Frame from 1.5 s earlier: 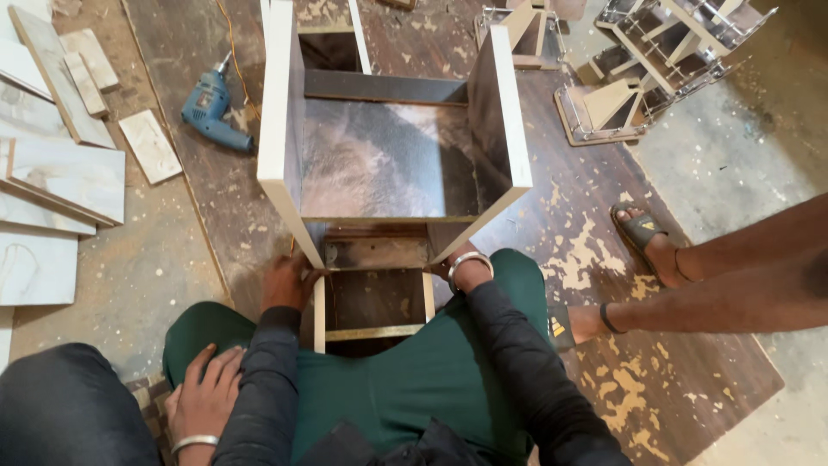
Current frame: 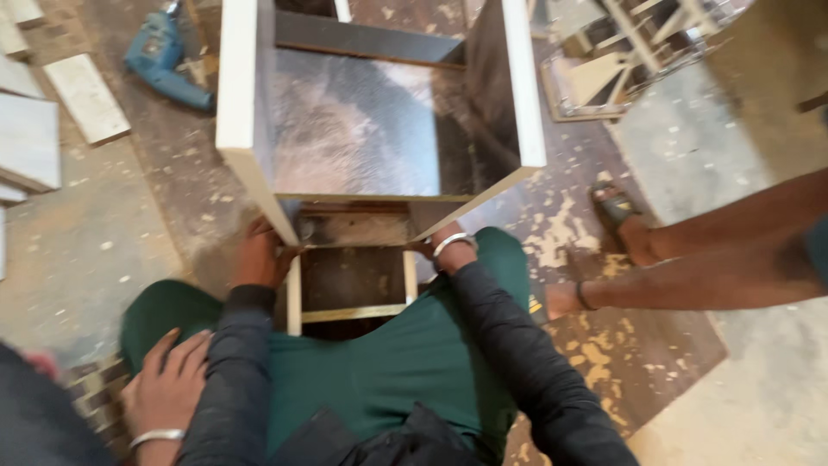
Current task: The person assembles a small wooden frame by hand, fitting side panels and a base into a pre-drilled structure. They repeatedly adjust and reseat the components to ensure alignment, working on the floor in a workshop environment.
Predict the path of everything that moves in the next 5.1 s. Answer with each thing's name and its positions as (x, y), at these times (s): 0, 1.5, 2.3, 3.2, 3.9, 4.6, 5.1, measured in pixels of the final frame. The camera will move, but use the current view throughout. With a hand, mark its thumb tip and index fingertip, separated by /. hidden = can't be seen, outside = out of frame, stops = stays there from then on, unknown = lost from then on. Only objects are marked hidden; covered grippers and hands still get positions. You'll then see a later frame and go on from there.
wooden cabinet frame with white edges: (373, 129) (375, 124) (373, 149) (380, 129) (379, 142) (373, 153) (372, 157)
left hand: (310, 240)/(294, 228) (306, 242)/(294, 227) (300, 249)/(285, 237) (300, 247)/(290, 211) (304, 250)/(288, 235) (298, 252)/(288, 241) (298, 258)/(285, 246)
right hand: (408, 245)/(421, 232) (398, 249)/(418, 218) (399, 251)/(412, 215) (401, 249)/(412, 215) (399, 250)/(409, 221) stops

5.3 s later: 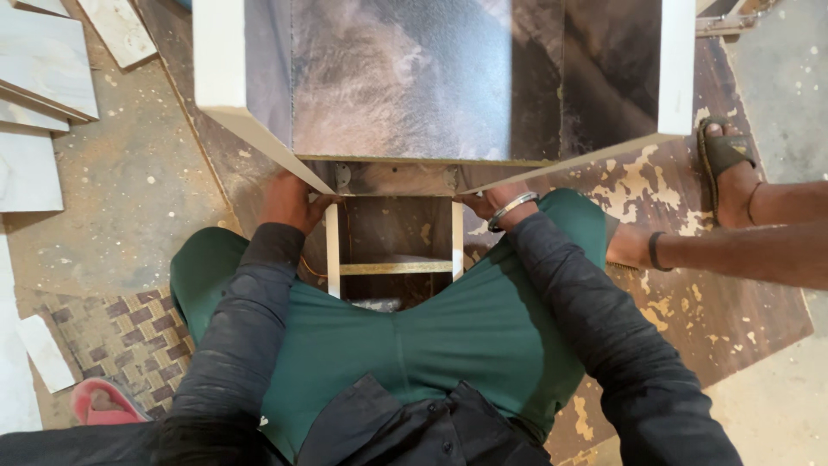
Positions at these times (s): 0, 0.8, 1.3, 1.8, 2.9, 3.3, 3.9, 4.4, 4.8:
wooden cabinet frame with white edges: (424, 84) (414, 74) (389, 65) (362, 59) (388, 45) (385, 46) (419, 31) (425, 37) (430, 39)
left hand: (341, 195)/(329, 184) (339, 194)/(326, 180) (341, 190)/(330, 180) (346, 188)/(326, 177) (354, 181)/(320, 171) (350, 171)/(321, 167) (351, 165)/(333, 149) (351, 165)/(333, 160) (349, 167)/(331, 152)
right hand: (446, 197)/(457, 164) (445, 195)/(458, 163) (443, 192)/(453, 164) (447, 189)/(456, 151) (443, 186)/(456, 146) (487, 191)/(500, 162) (517, 152)/(548, 147) (497, 165)/(521, 161) (487, 173)/(506, 172)

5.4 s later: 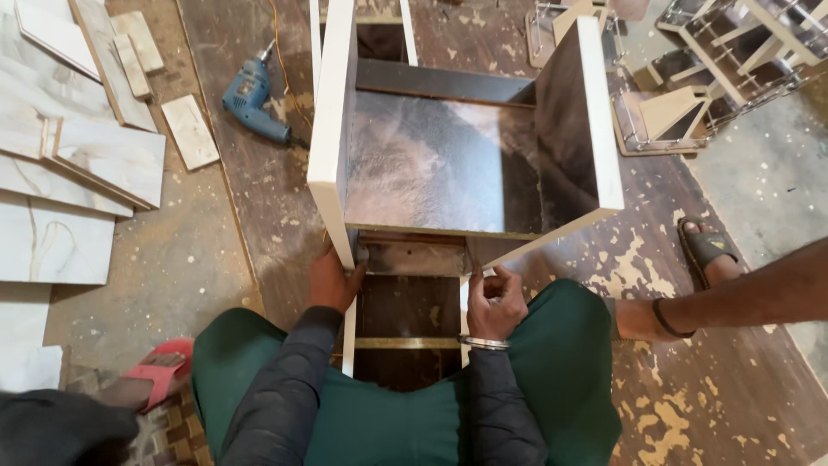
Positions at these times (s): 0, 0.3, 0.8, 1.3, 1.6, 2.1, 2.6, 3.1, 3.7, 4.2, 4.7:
wooden cabinet frame with white edges: (446, 163) (445, 163) (442, 163) (431, 162) (400, 164) (415, 160) (445, 163) (443, 166) (450, 173) (443, 176) (438, 180)
left hand: (367, 260)/(355, 248) (366, 259)/(357, 240) (366, 258)/(357, 238) (371, 258)/(353, 241) (375, 264)/(359, 240) (371, 257)/(355, 223) (361, 264)/(357, 234) (361, 271)/(353, 253) (363, 276)/(356, 259) (363, 279)/(350, 266) (365, 279)/(351, 270)
right hand: (480, 270)/(495, 267) (475, 268)/(490, 266) (472, 268)/(487, 265) (472, 271)/(486, 264) (465, 279)/(484, 266) (469, 260)/(477, 237) (459, 272)/(465, 242) (461, 277)/(467, 241) (456, 281)/(466, 241) (454, 283)/(463, 248) (456, 280)/(463, 255)

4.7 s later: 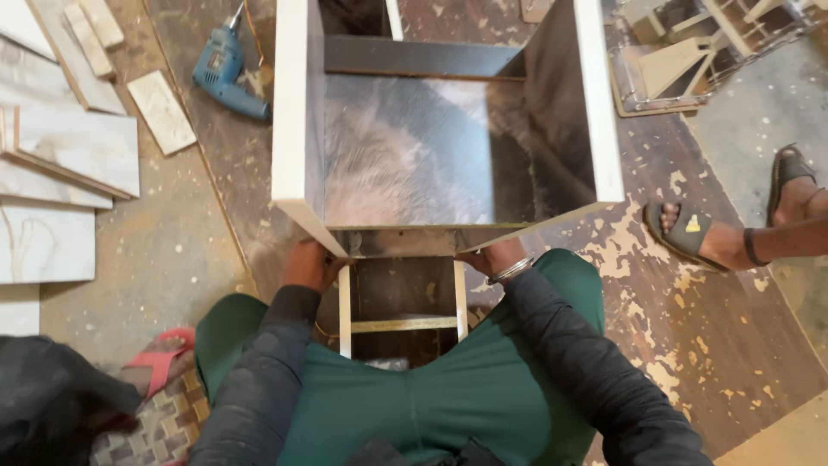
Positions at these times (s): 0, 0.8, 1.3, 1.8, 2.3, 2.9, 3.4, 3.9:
wooden cabinet frame with white edges: (427, 153) (434, 150) (437, 147) (435, 146) (455, 144) (498, 138) (496, 140) (481, 141)
left hand: (357, 258)/(342, 250) (357, 258)/(342, 242) (353, 257)/(342, 241) (352, 255)/(343, 240) (358, 256)/(347, 237) (364, 249)/(345, 195) (360, 253)/(343, 200) (360, 254)/(338, 200)
right hand: (449, 254)/(455, 228) (452, 256)/(460, 225) (452, 256)/(460, 225) (452, 255)/(457, 229) (457, 258)/(461, 220) (472, 254)/(475, 210) (462, 254)/(464, 209) (462, 255)/(465, 215)

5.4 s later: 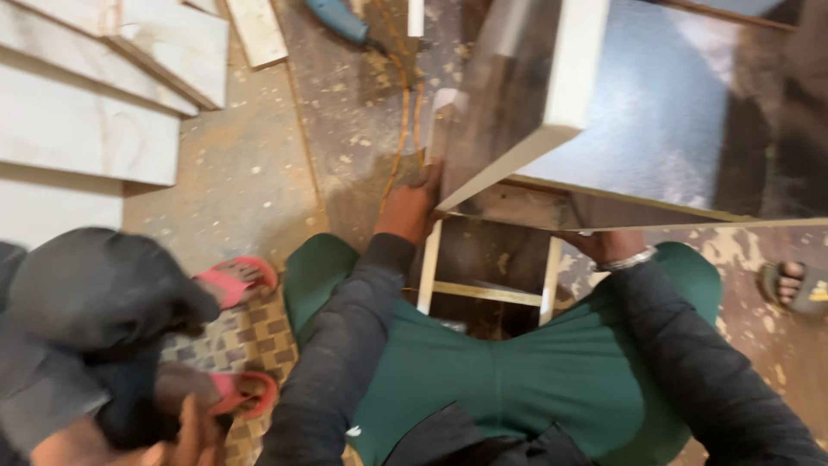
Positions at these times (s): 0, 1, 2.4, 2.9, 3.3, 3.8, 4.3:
wooden cabinet frame with white edges: (653, 123) (640, 129) (542, 103) (522, 95) (532, 95) (543, 99) (534, 97)
left hand: (444, 214)/(440, 154) (444, 215)/(435, 165) (430, 208)/(424, 194) (437, 210)/(417, 199) (429, 208)/(419, 189) (432, 213)/(419, 183) (441, 218)/(425, 192)
right hand: (555, 235)/(572, 182) (549, 237)/(563, 191) (532, 228)/(548, 197) (533, 225)/(549, 194) (536, 233)/(555, 205) (542, 242)/(559, 211) (543, 247)/(563, 227)

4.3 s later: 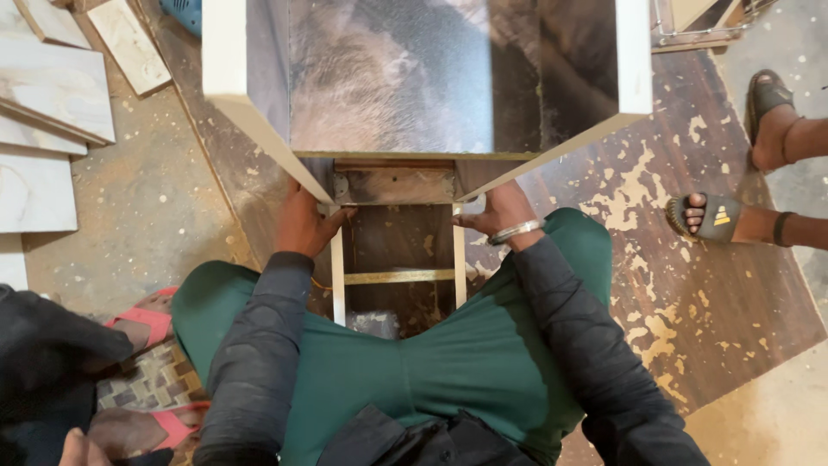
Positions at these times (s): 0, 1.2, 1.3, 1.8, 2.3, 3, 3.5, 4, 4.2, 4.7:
wooden cabinet frame with white edges: (414, 78) (421, 74) (418, 74) (424, 69) (426, 69) (451, 60) (446, 69) (425, 63) stops
small brown laminated board: (395, 164) (515, 282) (674, 308) outside (682, 343) (414, 149) (397, 154) (387, 162) (393, 150) hidden
left hand: (351, 210)/(330, 187) (345, 203)/(332, 181) (344, 203)/(330, 181) (345, 201)/(330, 178) (344, 201)/(330, 177) (346, 200)/(331, 157) (349, 202)/(323, 160) (337, 177)/(370, 144) (359, 135)/(371, 104) (314, 149)/(355, 91)
right hand: (458, 221)/(474, 198) (479, 279)/(486, 255) (600, 302)/(598, 275) (822, 305)/outside (609, 320)/(673, 278) (401, 150)/(412, 136) (419, 161)/(423, 138) (440, 189)/(431, 151) (513, 212)/(516, 199) (507, 190)/(533, 147)

